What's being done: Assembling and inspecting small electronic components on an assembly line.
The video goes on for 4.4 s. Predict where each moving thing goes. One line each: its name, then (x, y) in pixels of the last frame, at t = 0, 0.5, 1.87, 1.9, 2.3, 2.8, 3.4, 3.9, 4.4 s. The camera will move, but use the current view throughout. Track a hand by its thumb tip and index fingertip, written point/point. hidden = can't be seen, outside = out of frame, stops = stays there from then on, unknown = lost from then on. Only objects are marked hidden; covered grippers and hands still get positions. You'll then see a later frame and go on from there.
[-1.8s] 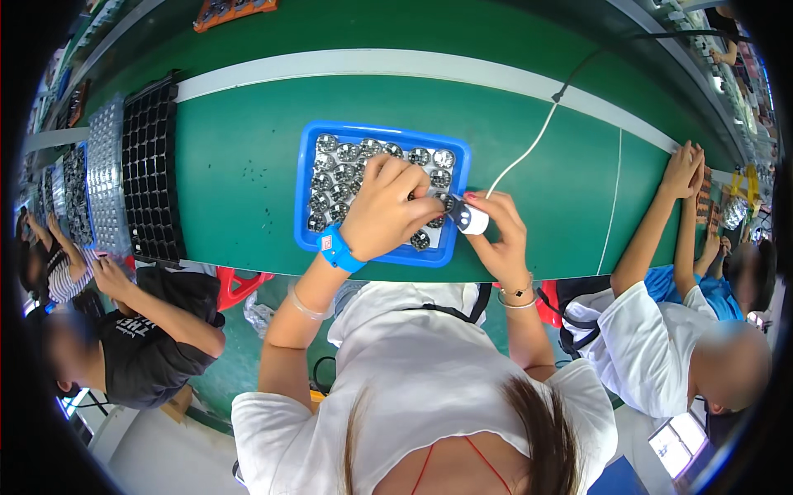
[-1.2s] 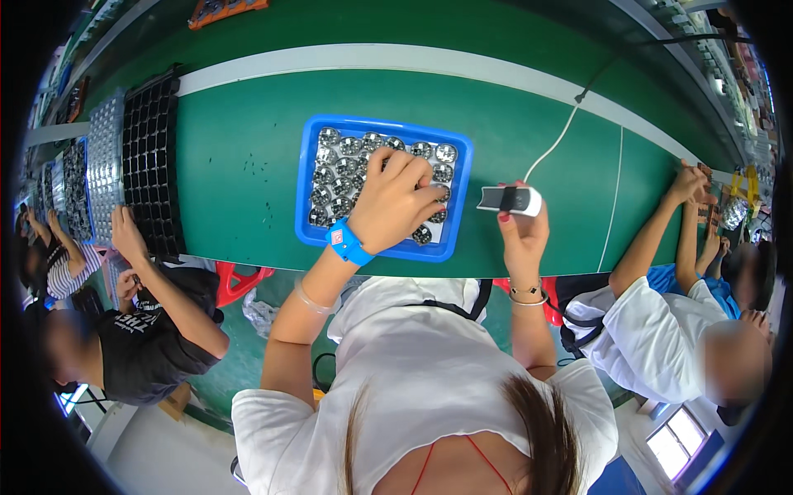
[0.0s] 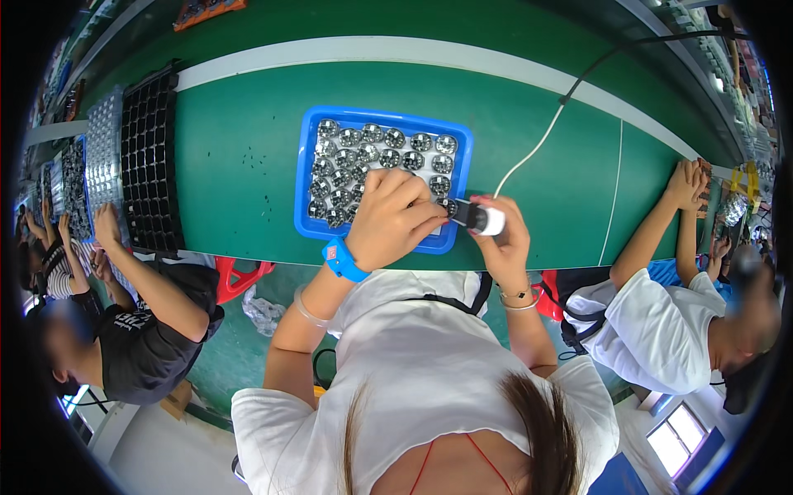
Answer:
white and black corded handheld tester: (480, 218) (478, 243) (499, 232) (497, 235) (472, 248) (471, 237) (448, 237) (462, 225) (455, 228)
round chrome LED module: hidden (423, 227) (444, 236) (444, 235) (450, 233) (432, 232) stops
round chrome LED module: hidden (407, 199) (407, 199) (407, 199) (407, 199) (407, 199) (407, 199) (409, 203) (422, 211)
left hand: (441, 223)/(436, 218) (414, 242)/(420, 232) (433, 250)/(436, 246) (434, 250)/(436, 245) (440, 250)/(440, 242) (403, 240)/(406, 227) (410, 244)/(410, 236) (404, 221)/(406, 209) (417, 231)/(418, 221)
right hand: (470, 227)/(482, 197) (470, 251)/(479, 223) (484, 244)/(501, 214) (482, 246)/(499, 215) (467, 257)/(470, 230) (461, 251)/(469, 220) (441, 252)/(447, 223) (454, 239)/(464, 210) (448, 238)/(457, 207)

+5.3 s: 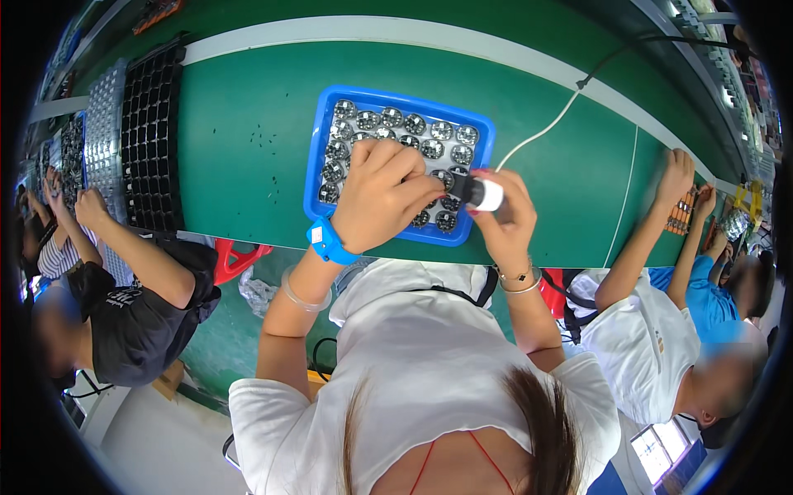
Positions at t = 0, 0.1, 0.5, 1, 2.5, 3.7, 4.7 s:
white and black corded handheld tester: (478, 193) (512, 179) (488, 170) (480, 177) (512, 135) (485, 154) (459, 168)
round chrome LED module: (432, 148) (432, 148) (434, 152) (447, 158) (437, 160) (437, 160) hidden
left hand: (434, 197)/(437, 188) (430, 195)/(433, 186) (432, 169)/(435, 159) (441, 178)/(442, 171) (444, 146)/(446, 137) (417, 152)/(416, 137) (422, 178)/(427, 158)
right hand: (470, 205)/(482, 173) (497, 196)/(513, 162) (479, 188)/(490, 153) (468, 190)/(478, 156) (501, 153)/(515, 121) (477, 172)/(489, 135) (453, 189)/(457, 150)

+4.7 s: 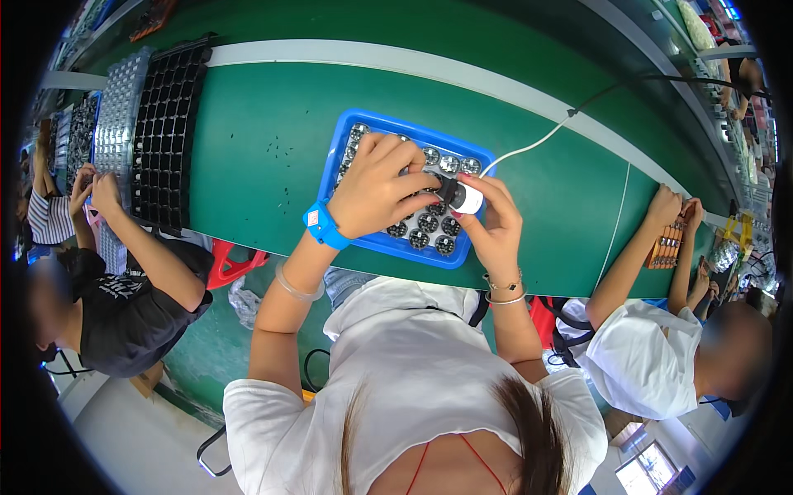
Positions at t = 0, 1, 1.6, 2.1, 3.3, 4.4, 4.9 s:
white and black corded handheld tester: (461, 196) (467, 198) (474, 195) (472, 205) (467, 232) (441, 255) (432, 255)
round chrome LED module: hidden hidden hidden hidden hidden (395, 230) (407, 242)
left hand: (427, 202)/(434, 184) (433, 200)/(448, 168) (431, 201)/(440, 183) (417, 190)/(422, 177) (402, 228)/(405, 215) (391, 255)/(392, 242) (401, 259)/(401, 249)
right hand: (454, 214)/(461, 179) (455, 217)/(467, 181) (464, 211)/(476, 180) (466, 221)/(479, 188) (460, 242)/(469, 212) (441, 263)/(444, 239) (433, 262)/(437, 237)

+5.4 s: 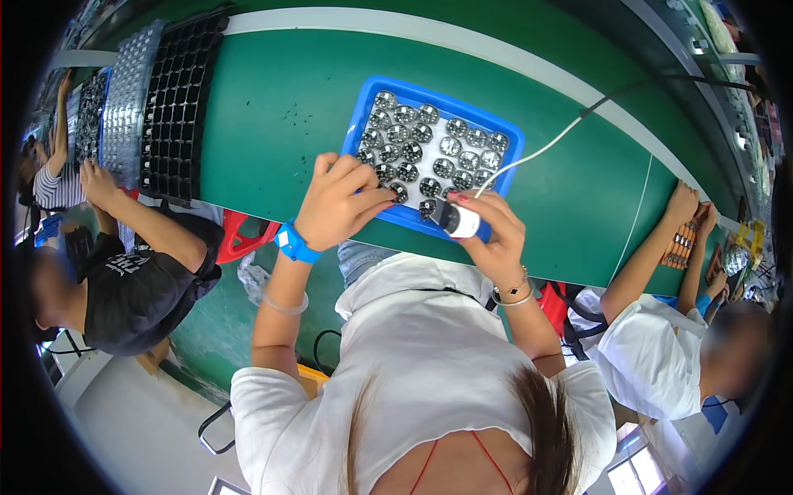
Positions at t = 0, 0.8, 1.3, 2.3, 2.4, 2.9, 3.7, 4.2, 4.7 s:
white and black corded handheld tester: (456, 219) (475, 196) (449, 201) (456, 176) (456, 177) (480, 154) (498, 134) (468, 133) (479, 124)
left hand: (388, 210)/(393, 193) (397, 208)/(401, 193) (414, 199)/(419, 190) (425, 180)/(425, 171) (425, 179)/(425, 170) (414, 147)/(415, 138) (424, 151)/(426, 137) (435, 139)/(436, 131) (399, 127)/(401, 114)
right hand: (455, 229)/(458, 198) (469, 212)/(480, 178) (447, 210)/(450, 180) (457, 191)/(461, 159) (458, 189)/(463, 159) (471, 169)/(482, 141) (496, 150)/(509, 121) (472, 151)/(473, 117) (476, 141)/(483, 109)

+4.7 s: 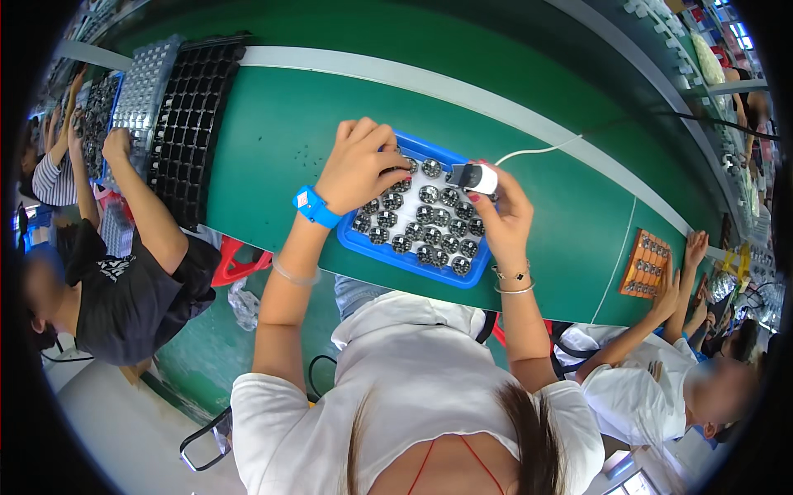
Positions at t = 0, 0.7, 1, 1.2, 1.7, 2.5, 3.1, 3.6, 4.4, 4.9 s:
white and black corded handheld tester: (475, 178) (482, 183) (459, 198) (440, 201) (475, 191) (443, 214) (444, 231) (426, 236) (467, 218) (425, 253)
left hand: (403, 177)/(406, 166) (411, 174)/(411, 165) (401, 193)/(405, 179) (403, 203)/(408, 195) (406, 193)/(405, 186) (408, 225)/(409, 217) (389, 230)/(389, 217) (401, 240)/(401, 228) (399, 236)/(397, 229) (376, 250)/(377, 239)
right hand: (471, 194)/(479, 165) (475, 197)/(487, 171) (455, 215)/(461, 184) (444, 217)/(447, 185) (468, 207)/(480, 179) (441, 230)/(445, 201) (441, 243)/(446, 215) (427, 247)/(427, 219) (458, 234)/(471, 203) (428, 261)/(426, 234)

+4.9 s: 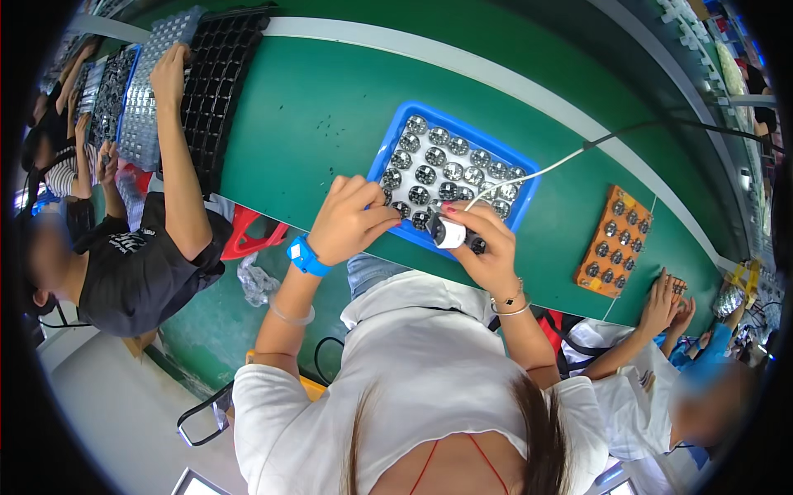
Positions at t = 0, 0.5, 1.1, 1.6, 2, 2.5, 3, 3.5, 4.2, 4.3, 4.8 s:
white and black corded handheld tester: (447, 231) (445, 227) (434, 205) (406, 186) (436, 175) (471, 187) (442, 210) (449, 208) (475, 213) (487, 207) (503, 201)
round chrome LED module: (399, 210) (420, 218) (407, 215) (407, 215) (407, 215) (407, 215) (407, 215) hidden hidden hidden hidden
left hand: (396, 226)/(397, 215) (408, 233)/(409, 221) (389, 213)/(383, 198) (387, 208)/(385, 200) (386, 213)/(388, 200) (383, 214)/(390, 205) (391, 207)/(400, 196) (416, 213)/(428, 197) (437, 213)/(449, 201) (438, 217)/(451, 205) (458, 215)/(469, 203)
right hand: (449, 240)/(449, 212) (447, 237)/(449, 207) (444, 222)/(440, 187) (413, 192)/(417, 164) (443, 177)/(440, 153) (476, 187)/(475, 168) (453, 217)/(444, 194) (462, 218)/(457, 201) (478, 213)/(483, 193) (490, 208)/(496, 185) (494, 219)/(507, 186)

